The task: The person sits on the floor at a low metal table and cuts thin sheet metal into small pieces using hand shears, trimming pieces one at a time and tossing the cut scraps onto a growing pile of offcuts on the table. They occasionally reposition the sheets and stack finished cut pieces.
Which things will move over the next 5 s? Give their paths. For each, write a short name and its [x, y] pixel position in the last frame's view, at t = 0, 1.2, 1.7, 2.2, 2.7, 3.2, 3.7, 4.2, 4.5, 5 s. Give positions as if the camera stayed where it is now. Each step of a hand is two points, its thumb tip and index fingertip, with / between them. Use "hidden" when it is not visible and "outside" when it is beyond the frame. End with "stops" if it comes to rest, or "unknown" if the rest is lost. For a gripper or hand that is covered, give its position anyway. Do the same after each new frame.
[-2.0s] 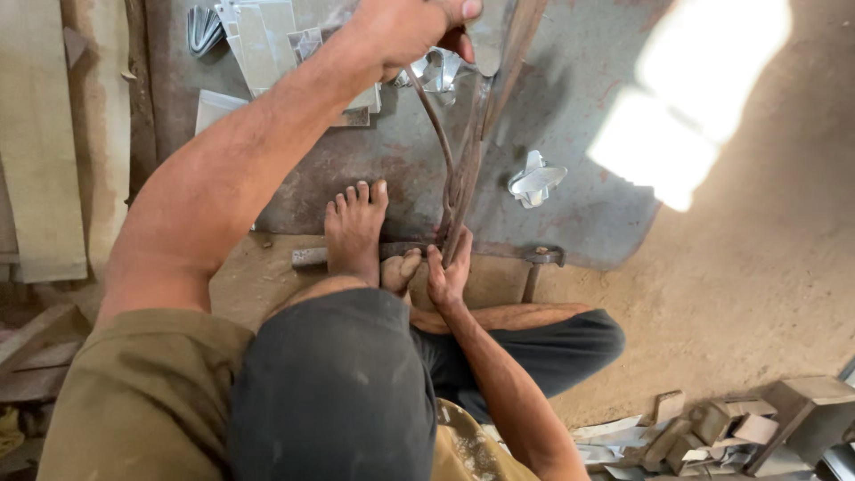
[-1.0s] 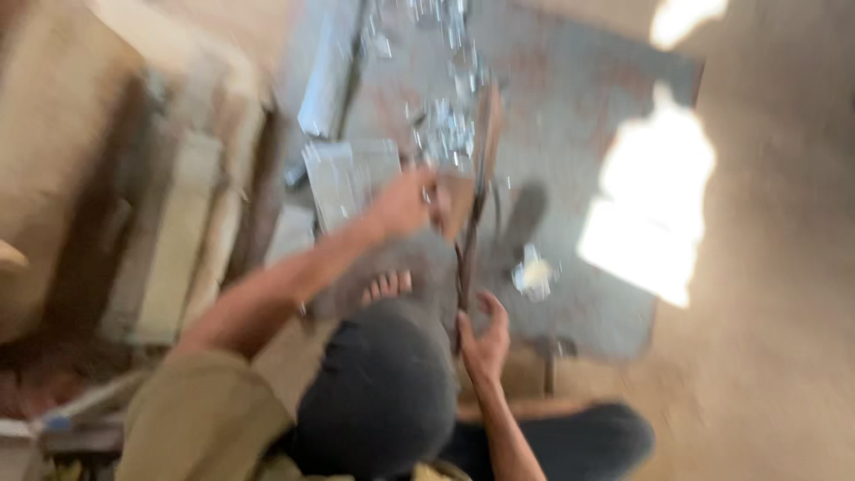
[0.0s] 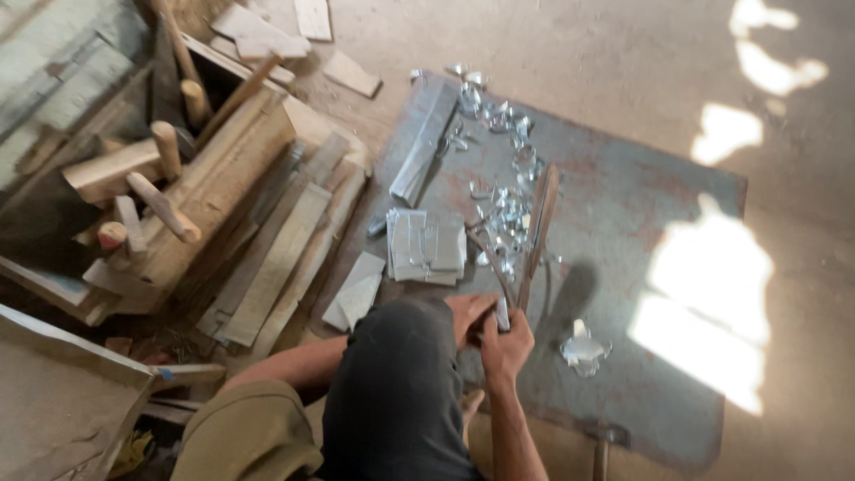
large rusty metal shears: [532, 254] [530, 288] [528, 285] [546, 261] [546, 261] [546, 261] [542, 277] [542, 289] stops
tapered sheet metal piece: [501, 315] [388, 289] [436, 283] [483, 309] [508, 295] [522, 310] [531, 279] [538, 253] [542, 246] [543, 243]
left hand: [474, 328]/[494, 300] [396, 315]/[396, 279] [439, 307]/[442, 276] [485, 321]/[495, 302] [486, 312]/[500, 275] [505, 310]/[528, 288] [493, 221]/[488, 220] [530, 241]/[516, 253] [542, 234]/[532, 243] [535, 238]/[534, 225]
right hand: [492, 314]/[496, 321] [502, 336]/[501, 350] [501, 336]/[501, 343] [463, 359]/[528, 313] [494, 322]/[526, 302] [531, 315]/[533, 318] [485, 379]/[520, 366] [486, 404]/[481, 404] [491, 406]/[485, 404] [485, 403]/[511, 386]

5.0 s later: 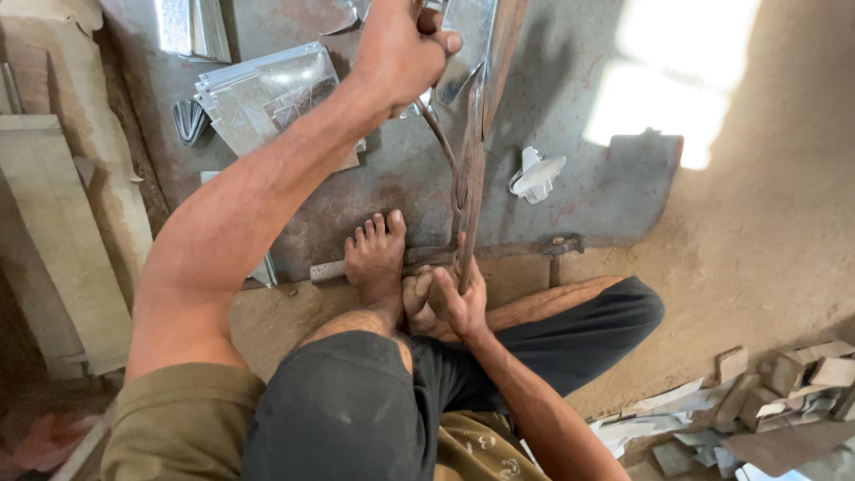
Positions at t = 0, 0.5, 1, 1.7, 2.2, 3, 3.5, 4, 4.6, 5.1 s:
large rusty metal shears: [476, 127] [477, 120] [478, 131] [477, 141] [476, 153] [475, 158] [477, 159] [475, 155] [472, 139] [475, 145]
tapered sheet metal piece: [465, 44] [468, 43] [470, 63] [466, 82] [468, 95] [464, 62] [466, 58] [463, 55] [457, 47] [439, 52]
left hand: [451, 39]/[443, 12] [459, 44]/[451, 25] [459, 75]/[452, 35] [456, 96]/[449, 61] [475, 43]/[480, 67] [478, 67]/[472, 70] [481, 69]/[474, 71] [472, 75]/[473, 54] [451, 63]/[437, 40] [424, 67]/[432, 61]
right hand: [440, 273]/[462, 237] [445, 262]/[466, 226] [444, 266]/[465, 229] [444, 272]/[450, 244] [447, 266]/[448, 245] [448, 281]/[437, 259] [452, 287]/[430, 274] [448, 283]/[432, 266] [446, 281]/[431, 268] [449, 275]/[436, 263]

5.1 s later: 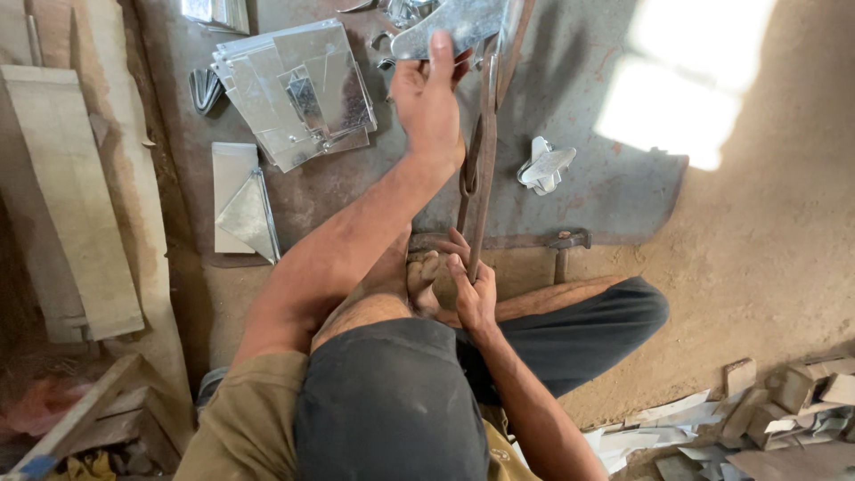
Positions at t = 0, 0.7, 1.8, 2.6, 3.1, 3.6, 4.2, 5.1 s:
large rusty metal shears: [486, 120] [485, 119] [484, 119] [488, 118] [486, 121] [487, 115] [487, 115] [477, 104]
tapered sheet metal piece: [454, 27] [451, 26] [476, 21] [489, 23] [490, 28] [493, 19] [487, 30] [453, 234]
left hand: [439, 40]/[446, 37] [435, 17]/[442, 29] outside/[446, 14] outside/[432, 25] outside/[429, 24] outside/[439, 17] [482, 9]/[457, 23] [448, 235]/[452, 222]
right hand: [453, 257]/[441, 246] [454, 267]/[440, 248] [453, 266]/[437, 251] [452, 270]/[461, 237] [450, 260]/[466, 229] [450, 239]/[466, 216] [452, 244]/[477, 213] [463, 239]/[468, 230]

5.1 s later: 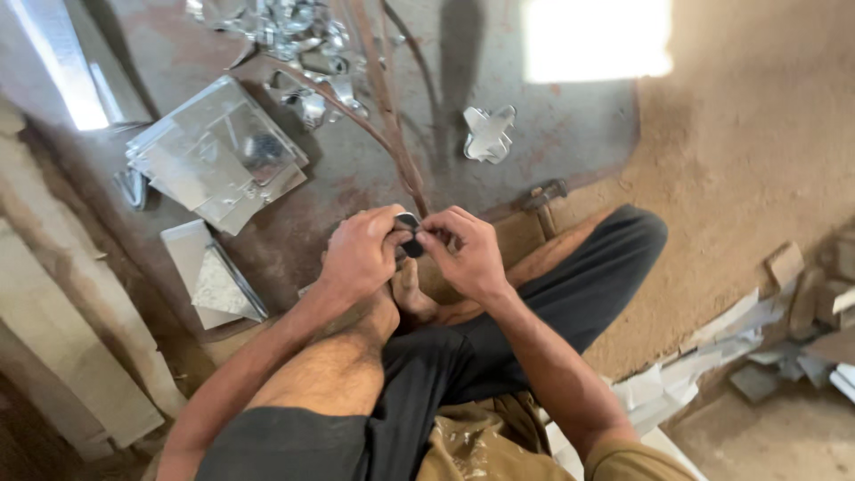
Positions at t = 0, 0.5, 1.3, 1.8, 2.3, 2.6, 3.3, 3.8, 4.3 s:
large rusty metal shears: [383, 100] [383, 100] [383, 84] [383, 77] [371, 108] [340, 43] [336, 44] [341, 49] [343, 51]
tapered sheet metal piece: [409, 234] [480, 139] [477, 136] [477, 136] hidden hidden hidden hidden hidden
left hand: [405, 235]/[405, 222] [427, 261]/[427, 238] [350, 219]/[342, 204] [277, 176]/[245, 91] [267, 174]/[233, 93] [268, 166]/[221, 93] [269, 164]/[228, 70] [274, 173]/[244, 77] [280, 175]/[258, 71]
right hand: [421, 234]/[423, 224] [493, 135]/[493, 132] [385, 168]/[409, 137] [384, 169]/[408, 135] [372, 169]/[395, 131] stops

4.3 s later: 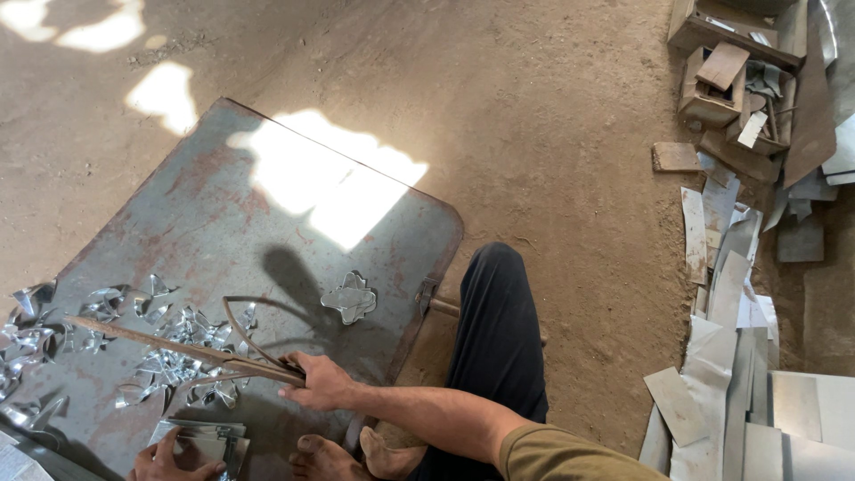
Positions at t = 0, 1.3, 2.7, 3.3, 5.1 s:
large rusty metal shears: [194, 353] [197, 352] [239, 365] [239, 365] [259, 352]
square sheet metal piece: [198, 450] [197, 455] [322, 419] [312, 419] hidden
left hand: [238, 453]/[182, 400] [193, 450]/[195, 410] [318, 421]/[313, 392] [315, 422]/[313, 391] unknown
right hand: [276, 392]/[280, 358] [282, 395]/[282, 345] [322, 461]/[284, 399] [332, 469]/[282, 403] [370, 442]/[374, 428]

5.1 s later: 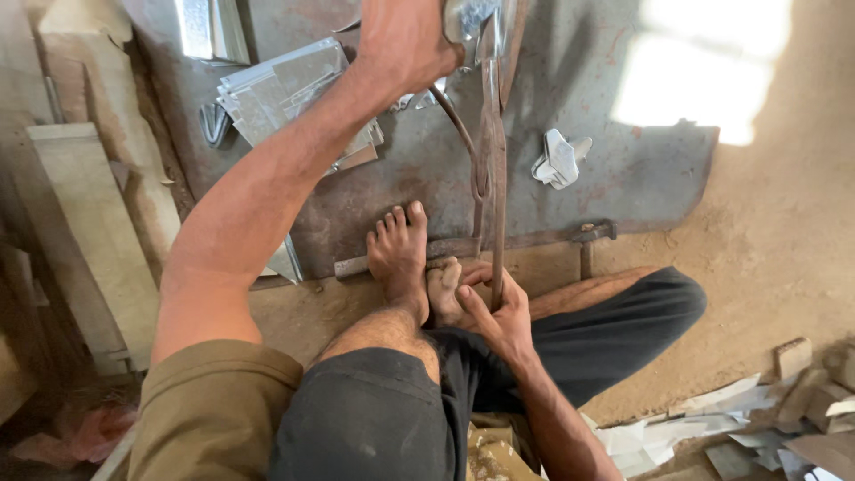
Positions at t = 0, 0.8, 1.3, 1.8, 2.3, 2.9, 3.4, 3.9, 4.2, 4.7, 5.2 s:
large rusty metal shears: [492, 120] [496, 126] [495, 118] [497, 91] [497, 91] [497, 91] [494, 117] stops
square sheet metal piece: hidden [483, 36] [487, 21] [458, 128] [469, 198] [466, 103] [467, 11] [468, 17] [459, 6] [454, 21] [454, 26]
right hand: [463, 290]/[473, 282] [467, 290]/[474, 267] [465, 259]/[499, 223] [463, 241]/[507, 190] [451, 237]/[481, 162] [470, 216]/[530, 144] [468, 291]/[463, 283] [474, 278]/[476, 249] [469, 268]/[489, 232] [472, 269]/[475, 243] [461, 268]/[503, 233]

